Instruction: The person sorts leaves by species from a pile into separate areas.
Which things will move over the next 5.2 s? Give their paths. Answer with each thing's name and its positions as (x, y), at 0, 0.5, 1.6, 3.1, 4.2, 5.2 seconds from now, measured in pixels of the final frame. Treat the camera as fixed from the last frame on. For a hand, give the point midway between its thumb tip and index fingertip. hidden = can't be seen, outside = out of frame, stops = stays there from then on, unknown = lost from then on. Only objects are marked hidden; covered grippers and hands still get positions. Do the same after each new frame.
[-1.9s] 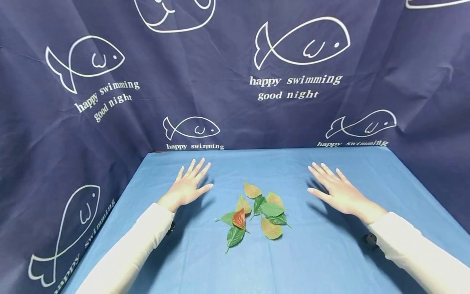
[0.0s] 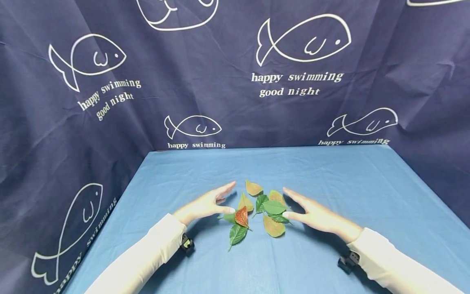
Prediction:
green leaf: (230, 217) (230, 217) (230, 217) (228, 214) (230, 208) (234, 196)
red-brown leaf: (242, 217) (242, 217) (242, 217) (239, 215) (239, 204) (245, 205)
left hand: (239, 197) (242, 211) (233, 217) (224, 218) (225, 213) (225, 202)
right hand: (289, 201) (285, 209) (282, 216) unknown

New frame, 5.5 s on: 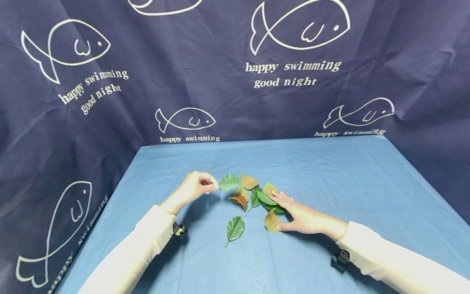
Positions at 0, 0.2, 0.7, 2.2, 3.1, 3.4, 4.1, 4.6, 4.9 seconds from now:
green leaf: (229, 182) (231, 177) (226, 161) (218, 149) (221, 152) stops
left hand: (221, 189) (223, 183) (222, 168) (216, 156) (216, 155) (215, 155) (208, 152) (214, 150) (226, 153)

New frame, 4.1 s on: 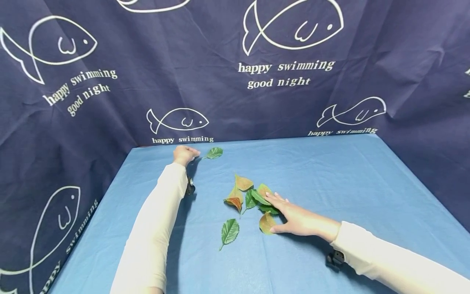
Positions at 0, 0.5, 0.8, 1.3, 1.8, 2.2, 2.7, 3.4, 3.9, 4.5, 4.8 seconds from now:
green leaf: (261, 198) (261, 198) (261, 198) (261, 198) (261, 198) (261, 198) (263, 199) (265, 198) (263, 197) (261, 191) (255, 181)
left hand: (202, 153) (208, 151) (220, 154) (241, 164) (258, 185) (260, 193) (262, 190) (265, 191) (263, 189) (258, 185) (254, 177)

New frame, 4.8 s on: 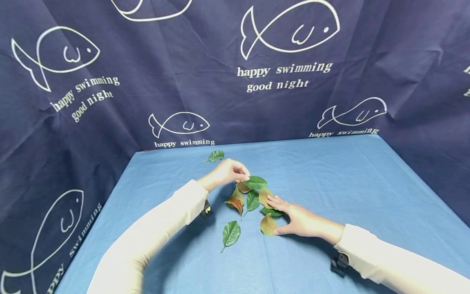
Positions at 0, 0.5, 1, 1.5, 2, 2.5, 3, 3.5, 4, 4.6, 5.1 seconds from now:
green leaf: (256, 183) (249, 175) (240, 166) (235, 159) (233, 153) (230, 155) stops
left hand: (254, 179) (247, 174) (238, 166) (234, 159) (232, 155) (230, 158) (227, 160) (226, 159) (229, 163) (234, 165) (235, 171)

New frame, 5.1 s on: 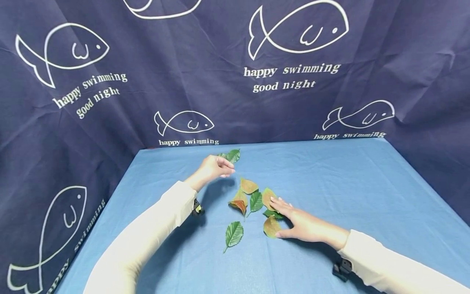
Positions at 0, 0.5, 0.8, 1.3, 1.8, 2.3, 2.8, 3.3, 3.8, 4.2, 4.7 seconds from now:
dark green leaf: (256, 201) (256, 201) (256, 201) (256, 201) (258, 203) (258, 203) (255, 200) (255, 195) (253, 181) (251, 170) (251, 163)
left hand: (239, 171) (251, 186) (253, 192) (256, 199) (258, 202) (257, 203) (253, 201) (252, 195) (251, 181) (250, 171) (251, 164)

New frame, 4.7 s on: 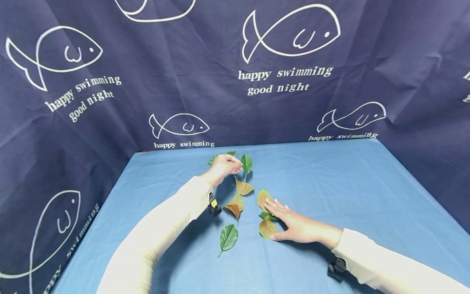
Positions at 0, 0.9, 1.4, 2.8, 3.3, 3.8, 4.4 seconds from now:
dark green leaf: (247, 164) (245, 154) stops
left hand: (247, 166) (245, 155) (244, 154) (240, 154) (241, 152) (244, 152) (248, 160)

